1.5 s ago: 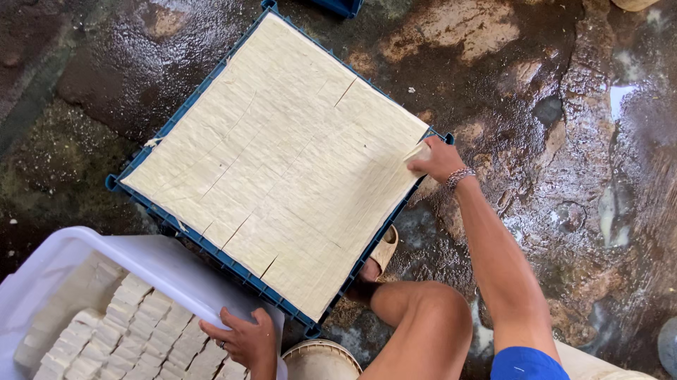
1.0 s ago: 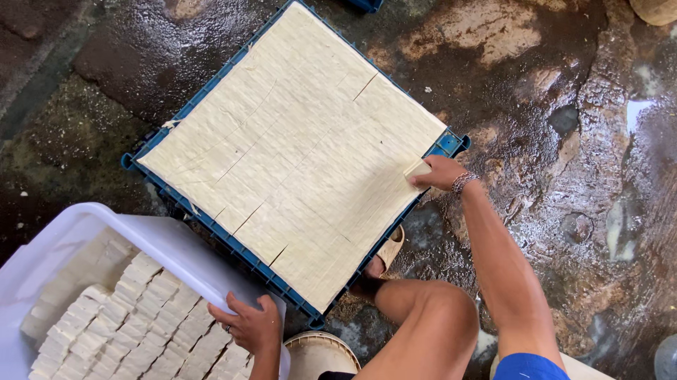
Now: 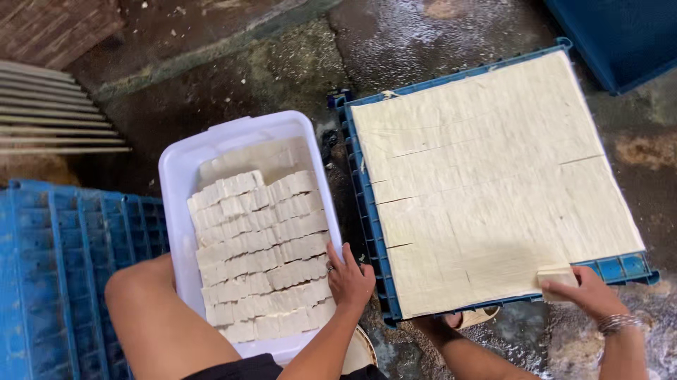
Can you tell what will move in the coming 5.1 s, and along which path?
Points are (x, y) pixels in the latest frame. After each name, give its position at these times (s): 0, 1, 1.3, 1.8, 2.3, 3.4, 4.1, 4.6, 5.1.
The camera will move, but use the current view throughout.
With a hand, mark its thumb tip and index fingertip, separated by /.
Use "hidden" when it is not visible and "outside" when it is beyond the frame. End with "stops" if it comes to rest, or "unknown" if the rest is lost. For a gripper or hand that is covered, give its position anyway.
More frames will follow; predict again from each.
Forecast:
stack of white tofu slices: (556, 282) (321, 178) (276, 165) (275, 176) (282, 179) hidden hidden hidden hidden
stack of white tofu slices: hidden hidden hidden hidden hidden (541, 267) (512, 263) (500, 262) (494, 270)
left hand: (362, 266)/(344, 244) (265, 179)/(256, 172) (266, 184)/(265, 178) (260, 187)/(265, 173) (273, 166)/(281, 174) (291, 189)/(289, 175) (369, 306)/(340, 276) stops
right hand: (541, 282)/(559, 273) (324, 177)/(319, 162) (268, 164)/(283, 154) (277, 178)/(289, 161) (282, 184)/(286, 162) (530, 268)/(546, 268) (506, 262)/(521, 261) (492, 262)/(519, 252) (486, 270)/(493, 268)

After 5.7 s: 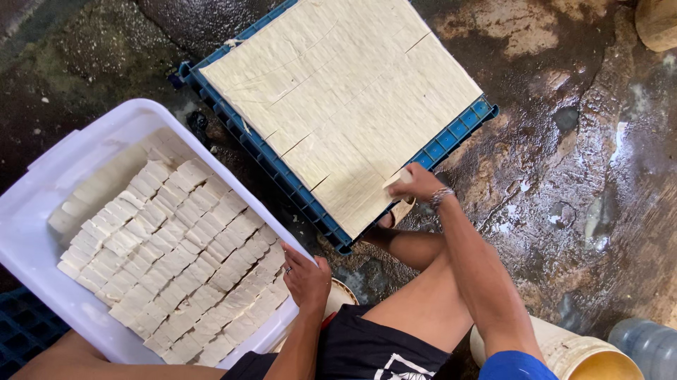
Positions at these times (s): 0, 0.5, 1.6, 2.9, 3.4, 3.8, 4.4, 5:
stack of white tofu slices: (400, 183) (395, 197) (375, 210) (355, 238) (265, 303) (245, 297) (184, 145) (159, 139)
left hand: (316, 257)/(280, 244) (323, 256)/(287, 242) (319, 254)/(282, 240) (297, 237)/(317, 223) (228, 281)/(267, 253) (199, 279)/(244, 254) (195, 180)/(181, 162) (186, 177)/(190, 165)
right hand: (389, 193)/(400, 178) (392, 204)/(389, 197) (372, 214)/(373, 196) (361, 258)/(343, 221) (266, 349)/(240, 288) (254, 316)/(231, 284) (187, 130)/(180, 138) (150, 135)/(158, 130)

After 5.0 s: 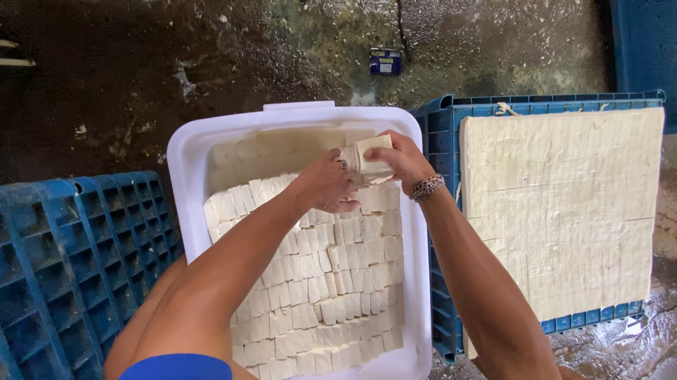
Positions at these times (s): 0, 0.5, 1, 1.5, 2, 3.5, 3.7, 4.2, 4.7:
stack of white tofu slices: (369, 159) (348, 156) (349, 173) (350, 173) (345, 176) hidden hidden hidden hidden
stack of white tofu slices: hidden hidden hidden hidden hidden (438, 331) (536, 340) (600, 298) (604, 298)
left hand: (357, 205)/(359, 189) (342, 204)/(326, 197) (340, 205)/(323, 199) (336, 202)/(324, 198) (326, 167)/(337, 140) (418, 309)/(383, 286) (406, 309)/(376, 287) (383, 303)/(369, 286) (373, 310)/(361, 287)
right hand: (370, 154)/(370, 145) (344, 153)/(368, 138) (342, 178)/(365, 164) (344, 187)/(345, 166) (346, 175)/(349, 164) (437, 334)/(452, 329) (539, 349)/(538, 340) (605, 302)/(611, 296) (597, 300)/(617, 296)

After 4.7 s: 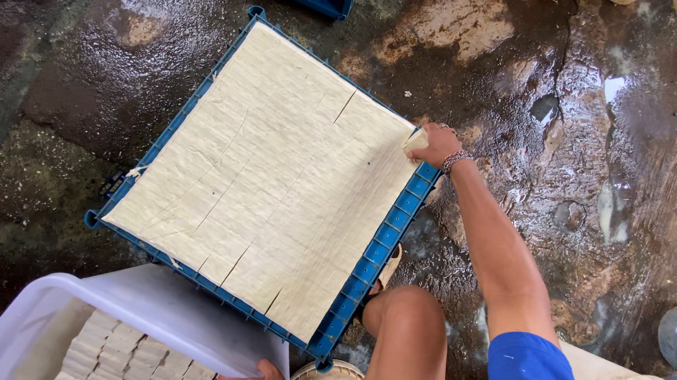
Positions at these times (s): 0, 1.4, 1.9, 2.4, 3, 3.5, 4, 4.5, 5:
stack of white tofu slices: (416, 146) (392, 177) (396, 181) (384, 198) (368, 219) (373, 224) (379, 213) (370, 277) outside
left hand: (260, 361)/(224, 363) (260, 360)/(220, 373) (259, 361)/(220, 373) (257, 363)/(217, 376) (252, 366)/(210, 377) (250, 368)/(201, 378) (350, 217)/(368, 209) (289, 287)/(328, 239) outside
right hand: (410, 155)/(425, 131) (391, 188)/(394, 171) (391, 191)/(389, 171) (385, 208)/(386, 176) (365, 239)/(372, 188) (370, 229)/(368, 199) (378, 219)/(373, 203) (387, 317)/(361, 241) outside

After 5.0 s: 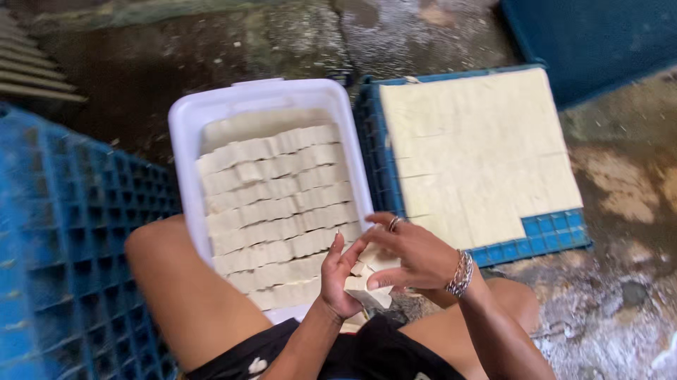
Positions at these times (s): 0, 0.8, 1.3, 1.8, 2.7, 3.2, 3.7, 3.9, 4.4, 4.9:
stack of white tofu slices: (370, 277) (271, 169) (249, 127) (241, 143) (247, 140) (235, 139) (231, 135) (229, 133) (224, 128) (224, 128)
left hand: (337, 232)/(380, 227) (249, 170)/(271, 171) (118, 134)/(148, 125) (131, 125)/(153, 110) (246, 123)/(248, 141) (253, 135)/(249, 144) (253, 146)/(240, 142) (242, 136)/(231, 130) (341, 261)/(332, 241) (380, 279)/(361, 250)
right hand: (372, 286)/(367, 235) (292, 158)/(274, 162) (256, 129)/(254, 129) (247, 151)/(258, 140) (263, 151)/(261, 137) (267, 148)/(262, 131) (472, 198)/(474, 189) (544, 223)/(548, 216) (500, 216)/(510, 215) (506, 216)/(516, 212)

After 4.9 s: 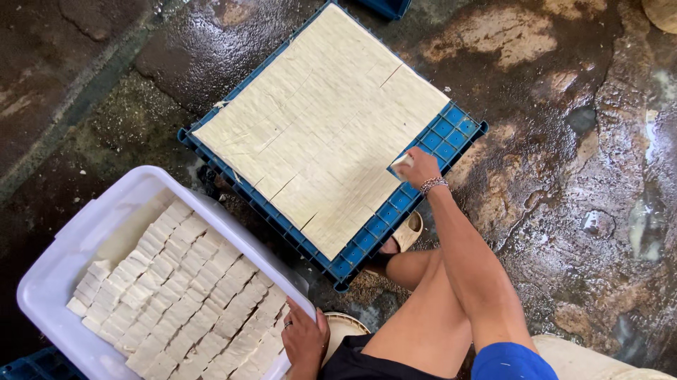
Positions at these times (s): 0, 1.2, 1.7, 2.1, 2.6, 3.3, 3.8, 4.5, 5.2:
stack of white tofu slices: (402, 164) (374, 195) (366, 202) (361, 212) (355, 218) (358, 206) (131, 243) (131, 252) (151, 245)
left hand: (317, 312)/(283, 300) (319, 310)/(285, 297) (320, 310)/(286, 296) (319, 309)/(286, 294) (318, 311)/(285, 298) (208, 296)/(201, 290) (81, 276)/(88, 268) (104, 250)/(125, 255) (145, 252)/(147, 249)
right hand: (395, 172)/(403, 160) (369, 198)/(379, 192) (358, 210)/(375, 189) (357, 221)/(363, 205) (350, 225)/(362, 214) (350, 200)/(349, 200) (122, 247)/(125, 241) (126, 262)/(139, 248) (157, 245)/(142, 231)

